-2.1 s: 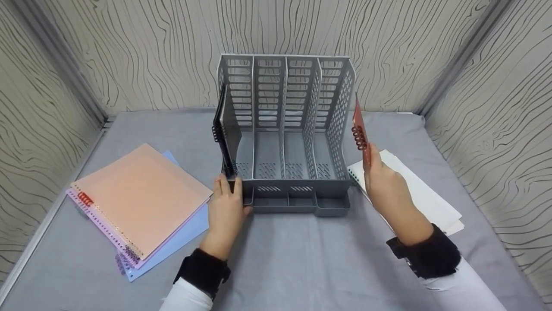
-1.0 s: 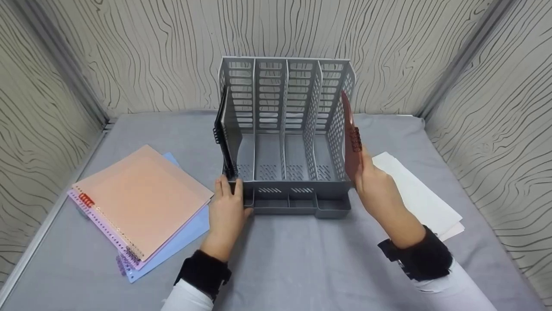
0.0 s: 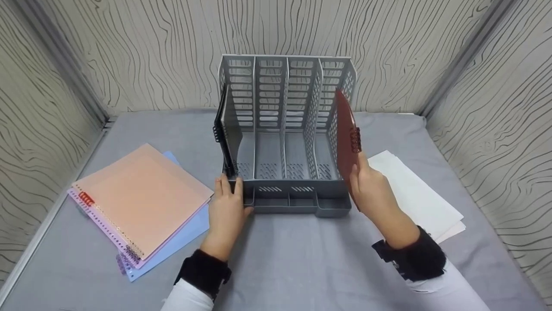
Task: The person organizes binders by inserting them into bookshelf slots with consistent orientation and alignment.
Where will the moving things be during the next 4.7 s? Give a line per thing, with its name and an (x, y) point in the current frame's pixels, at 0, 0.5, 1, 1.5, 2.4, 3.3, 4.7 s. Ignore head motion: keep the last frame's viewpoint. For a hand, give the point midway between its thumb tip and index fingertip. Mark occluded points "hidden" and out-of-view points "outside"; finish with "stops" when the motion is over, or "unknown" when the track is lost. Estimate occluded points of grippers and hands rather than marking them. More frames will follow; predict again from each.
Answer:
dark red ring-bound notebook: (347, 143) (336, 142) (324, 140) (314, 139) (294, 141) (269, 139) (243, 122)
right hand: (360, 165) (348, 168) (336, 170) (329, 171) (310, 173) (286, 176) (260, 150)

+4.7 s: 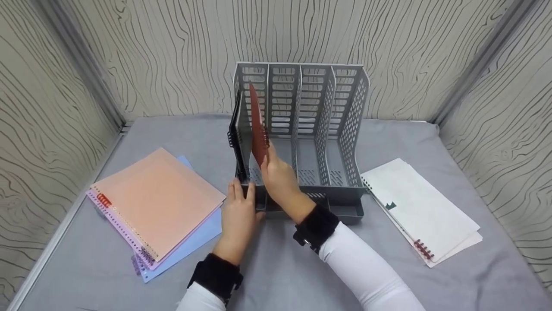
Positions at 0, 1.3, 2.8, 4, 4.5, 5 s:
dark red ring-bound notebook: (258, 128) (244, 127) (247, 127) (249, 131) stops
right hand: (273, 156) (260, 145) (256, 150) (293, 182) (335, 195) (379, 203)

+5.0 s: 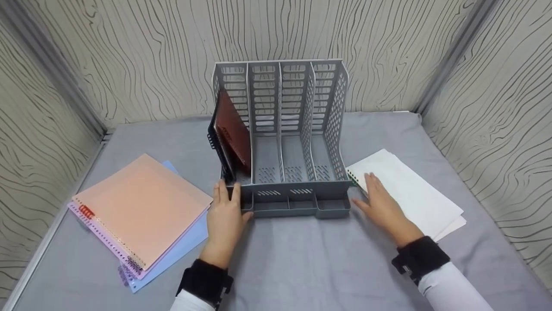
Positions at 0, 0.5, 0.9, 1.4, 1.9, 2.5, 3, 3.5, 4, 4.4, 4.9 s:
white notebook with green rings: (405, 192) (405, 192) (405, 192) (405, 192) (405, 192) (405, 191) (406, 189) (410, 186) (412, 178) (413, 172) (411, 167)
right hand: (366, 194) (388, 208) (388, 211) (387, 208) (386, 206) (390, 204) (393, 208) (402, 200) (411, 190) (415, 187) (417, 183)

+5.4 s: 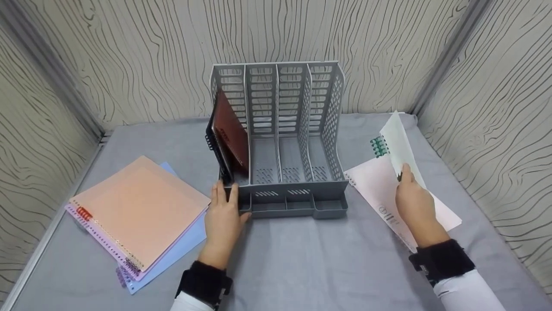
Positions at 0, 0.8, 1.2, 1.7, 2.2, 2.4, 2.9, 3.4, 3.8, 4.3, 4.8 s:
white notebook with green rings: (403, 160) (399, 155) (402, 156) (402, 157) (397, 155) (394, 151) (387, 143) (378, 135) (366, 133) (351, 133) (335, 132)
right hand: (412, 180) (411, 178) (413, 176) (414, 175) (410, 171) (408, 168) (400, 163) (391, 161) (380, 162) (362, 165) (347, 167)

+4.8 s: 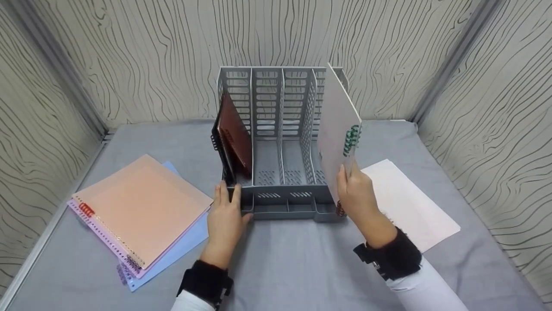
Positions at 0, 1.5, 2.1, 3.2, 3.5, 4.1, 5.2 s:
white notebook with green rings: (337, 136) (293, 135) (286, 131) (275, 114) (272, 110) (262, 114) (253, 125)
right hand: (348, 171) (309, 172) (300, 165) (287, 145) (285, 139) (275, 140) (261, 147)

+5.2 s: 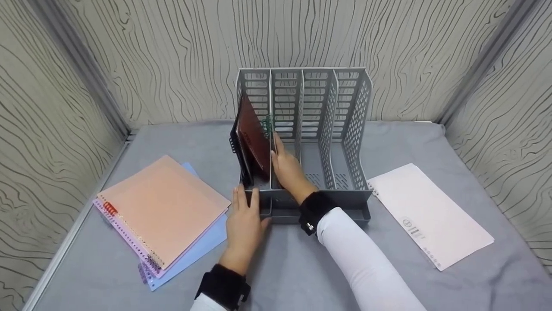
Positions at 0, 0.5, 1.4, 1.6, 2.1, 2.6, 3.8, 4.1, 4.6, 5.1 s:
right hand: (280, 150) (278, 153) (276, 158) (277, 158) (277, 156) (286, 162) (323, 186) (334, 189) (352, 195) (369, 202)

